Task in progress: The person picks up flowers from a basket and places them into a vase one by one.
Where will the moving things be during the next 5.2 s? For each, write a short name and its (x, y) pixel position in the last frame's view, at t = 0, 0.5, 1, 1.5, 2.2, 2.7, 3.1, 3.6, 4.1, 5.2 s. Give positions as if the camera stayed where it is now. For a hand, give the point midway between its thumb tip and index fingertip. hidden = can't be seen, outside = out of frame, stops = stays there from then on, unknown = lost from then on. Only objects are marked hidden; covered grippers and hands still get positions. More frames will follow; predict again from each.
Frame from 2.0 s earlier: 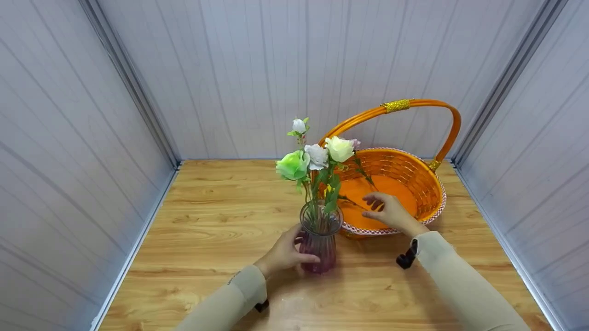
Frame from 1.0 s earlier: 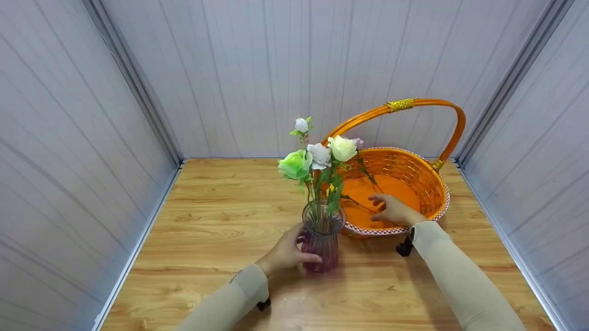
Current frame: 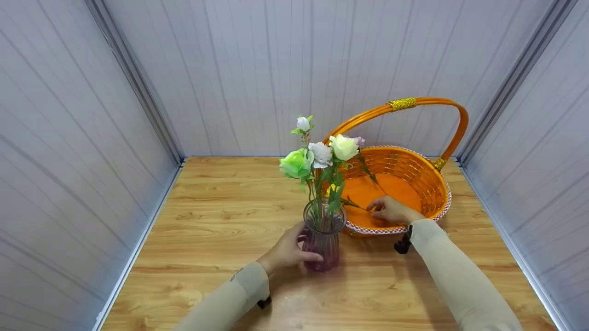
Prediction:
yellow carnation: (347, 200) (347, 200) (353, 178) (359, 170) (373, 164) (381, 159) (390, 158) (397, 154) (413, 147) (368, 159)
right hand: (366, 211) (367, 210) (371, 196) (373, 191) (381, 189) (380, 189) (375, 192) (375, 187) (382, 178) (348, 195)

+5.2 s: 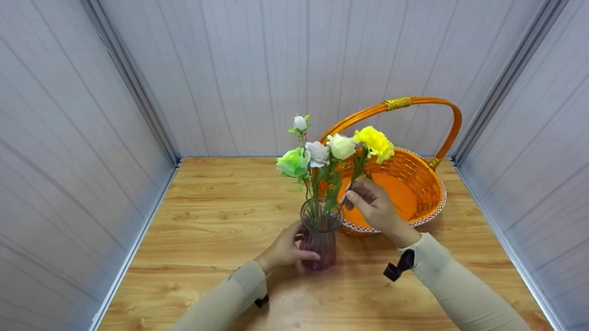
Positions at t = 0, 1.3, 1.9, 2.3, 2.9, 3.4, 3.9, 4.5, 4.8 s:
yellow carnation: (364, 157) (320, 218) stops
right hand: (345, 193) (331, 209) (345, 203) (356, 198) (368, 193) (378, 189) (386, 188) (390, 184) (388, 181)

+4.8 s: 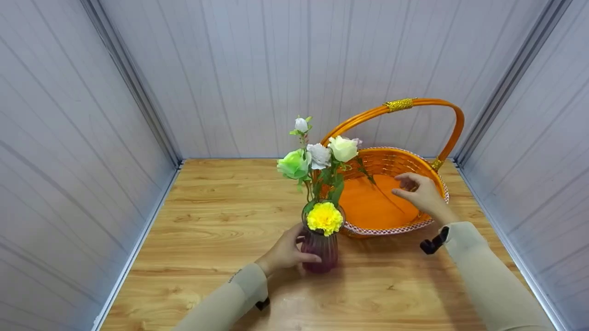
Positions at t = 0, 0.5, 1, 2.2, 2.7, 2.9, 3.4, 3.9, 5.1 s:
right hand: (390, 183) (386, 178) (379, 171) (377, 174) (374, 183) (374, 186) (375, 195) (368, 200) (368, 190)

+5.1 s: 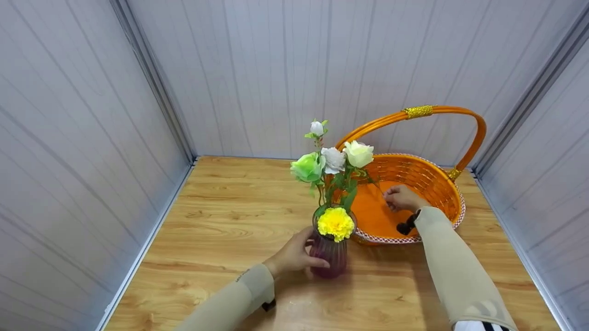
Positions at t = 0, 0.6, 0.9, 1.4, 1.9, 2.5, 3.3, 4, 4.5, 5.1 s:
pink carnation: (366, 174) (374, 167) (377, 163) (381, 161) (388, 162) (405, 165) (426, 167) (442, 166) (449, 161) (427, 160)
right hand: (380, 197) (385, 190) (388, 188) (392, 191) (394, 190) (391, 194) (387, 194) (386, 190) (388, 184) (370, 195)

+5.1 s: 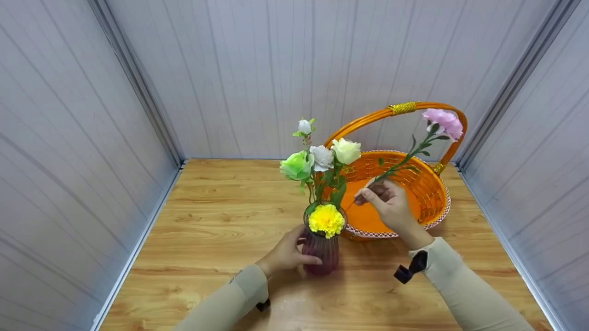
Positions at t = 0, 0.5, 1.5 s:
pink carnation: (412, 154) (367, 155) (332, 179)
right hand: (359, 190) (347, 200) (335, 205)

